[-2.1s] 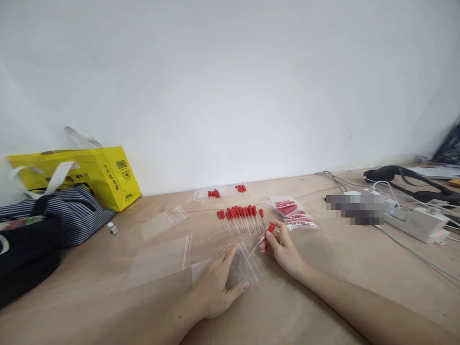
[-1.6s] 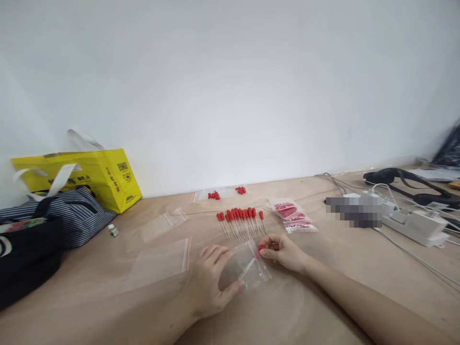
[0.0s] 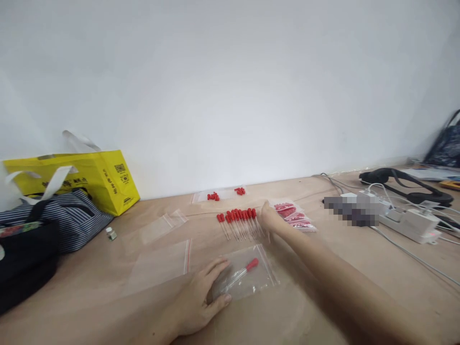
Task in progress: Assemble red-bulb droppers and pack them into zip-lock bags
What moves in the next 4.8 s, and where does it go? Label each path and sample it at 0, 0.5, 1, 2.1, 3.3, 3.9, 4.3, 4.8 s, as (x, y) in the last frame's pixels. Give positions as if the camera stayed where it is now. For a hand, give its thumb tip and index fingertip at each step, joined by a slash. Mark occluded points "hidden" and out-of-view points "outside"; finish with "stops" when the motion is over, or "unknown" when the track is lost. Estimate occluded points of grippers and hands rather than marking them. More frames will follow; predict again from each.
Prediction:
red-bulb dropper: (272, 229) (279, 233) (262, 251) (244, 269) stops
red-bulb dropper: (256, 222) (256, 222) (256, 222) (256, 222) (254, 270) (245, 273) stops
red-bulb dropper: hidden hidden hidden hidden (256, 222) (256, 222) (256, 222) (268, 222)

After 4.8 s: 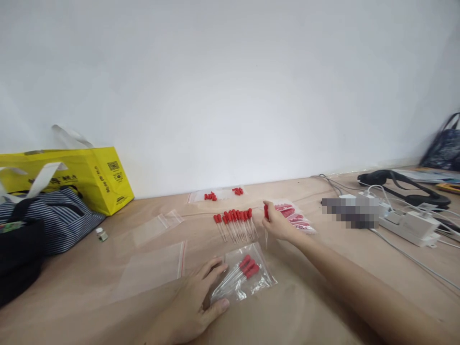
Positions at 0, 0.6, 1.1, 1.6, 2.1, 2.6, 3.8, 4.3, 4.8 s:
red-bulb dropper: (267, 223) (266, 255) (248, 280) (242, 280) (242, 280) (242, 280) hidden hidden hidden
red-bulb dropper: (252, 222) (252, 222) (252, 222) (252, 222) (253, 221) (280, 232) (251, 281) (245, 285) hidden
right hand: (261, 221)/(261, 206) (273, 241)/(274, 241) (265, 282)/(263, 275) (261, 243)/(262, 247) (250, 209)/(250, 211) (284, 211)/(284, 216) (264, 279)/(265, 274) (261, 277)/(267, 284) (271, 269)/(258, 257)

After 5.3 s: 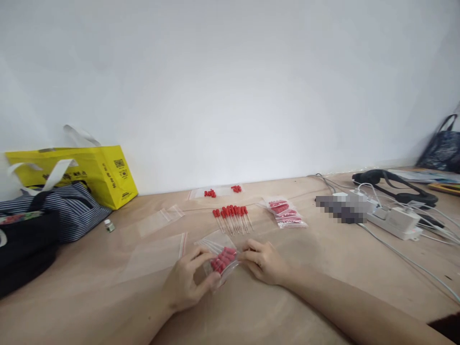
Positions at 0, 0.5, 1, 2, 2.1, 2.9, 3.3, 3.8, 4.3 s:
clear zip-lock bag: (218, 255) (217, 254) (218, 254) (219, 252) (219, 252) (216, 250) (214, 251) (213, 256) (252, 214)
clear zip-lock bag: (154, 257) (154, 257) (154, 257) (154, 257) (154, 257) (154, 257) (154, 257) (154, 257) (163, 255)
left hand: (217, 275)/(220, 259) (208, 278)/(218, 276) (207, 277)/(217, 275) (209, 277)/(215, 275) (209, 278)/(216, 276) (214, 270)/(221, 271) (211, 269)/(218, 271) (208, 282)/(211, 265) (181, 253)/(172, 242)
right hand: (245, 260)/(236, 260) (242, 259)/(235, 257) (244, 256)/(238, 259) (240, 257)/(238, 259) (240, 257)/(237, 259) (230, 263)/(230, 265) (228, 262)/(231, 266) (228, 260)/(230, 264) (263, 221)/(270, 220)

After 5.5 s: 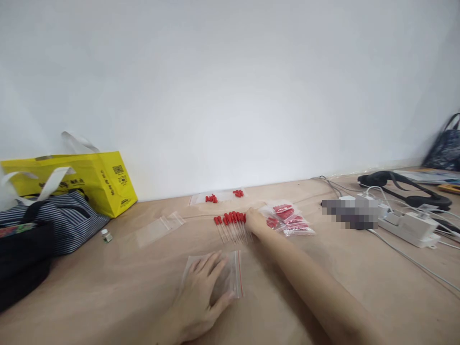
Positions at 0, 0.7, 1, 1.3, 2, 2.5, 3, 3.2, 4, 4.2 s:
clear zip-lock bag: (213, 275) (221, 274) (222, 273) (222, 273) (222, 274) (229, 274) stops
red-bulb dropper: hidden (261, 244) (262, 243) (256, 249) (239, 280) (235, 278) stops
red-bulb dropper: hidden (248, 227) (248, 227) (248, 227) (248, 227) (247, 226) (252, 221) (265, 233) (245, 260) (238, 270)
left hand: (230, 290)/(229, 259) (238, 289)/(235, 260) (238, 288)/(235, 260) (238, 288)/(235, 260) (235, 285)/(234, 258) (219, 296)/(227, 268) (221, 295)/(228, 269) stops

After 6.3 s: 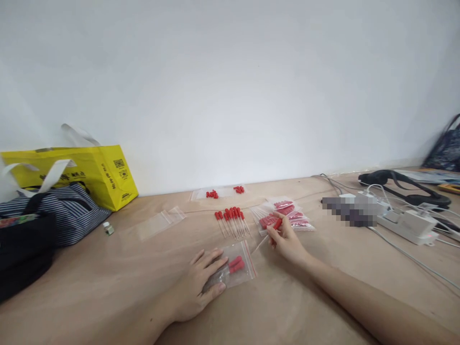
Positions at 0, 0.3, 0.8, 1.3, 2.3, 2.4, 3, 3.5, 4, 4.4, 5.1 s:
red-bulb dropper: (267, 236) (262, 244) (261, 245) (241, 267) (227, 273) (227, 273) (227, 273) (227, 273) hidden hidden hidden
red-bulb dropper: (244, 223) (244, 223) (244, 223) (244, 223) (244, 223) (247, 223) (262, 223) (246, 258) (235, 273) (229, 276) (227, 275)
right hand: (267, 224)/(271, 213) (264, 234)/(264, 226) (263, 239)/(262, 232) (249, 270)/(249, 263) (249, 222)/(249, 219) unknown

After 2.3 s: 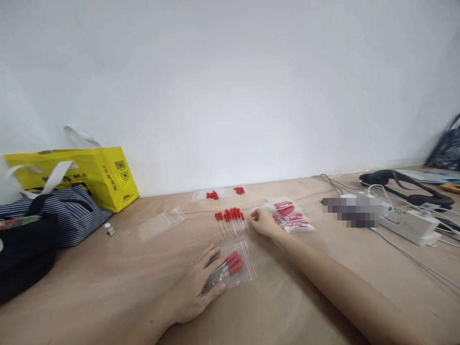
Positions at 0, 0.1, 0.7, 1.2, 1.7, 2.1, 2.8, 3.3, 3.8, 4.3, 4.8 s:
red-bulb dropper: (245, 224) (248, 224) (262, 224) (246, 260) (235, 275) (229, 277) (227, 276) (227, 276) (227, 276) (227, 276) hidden
red-bulb dropper: hidden hidden (241, 222) (241, 222) (241, 222) (241, 222) (241, 220) (265, 224) (260, 242) (258, 246) (237, 269)

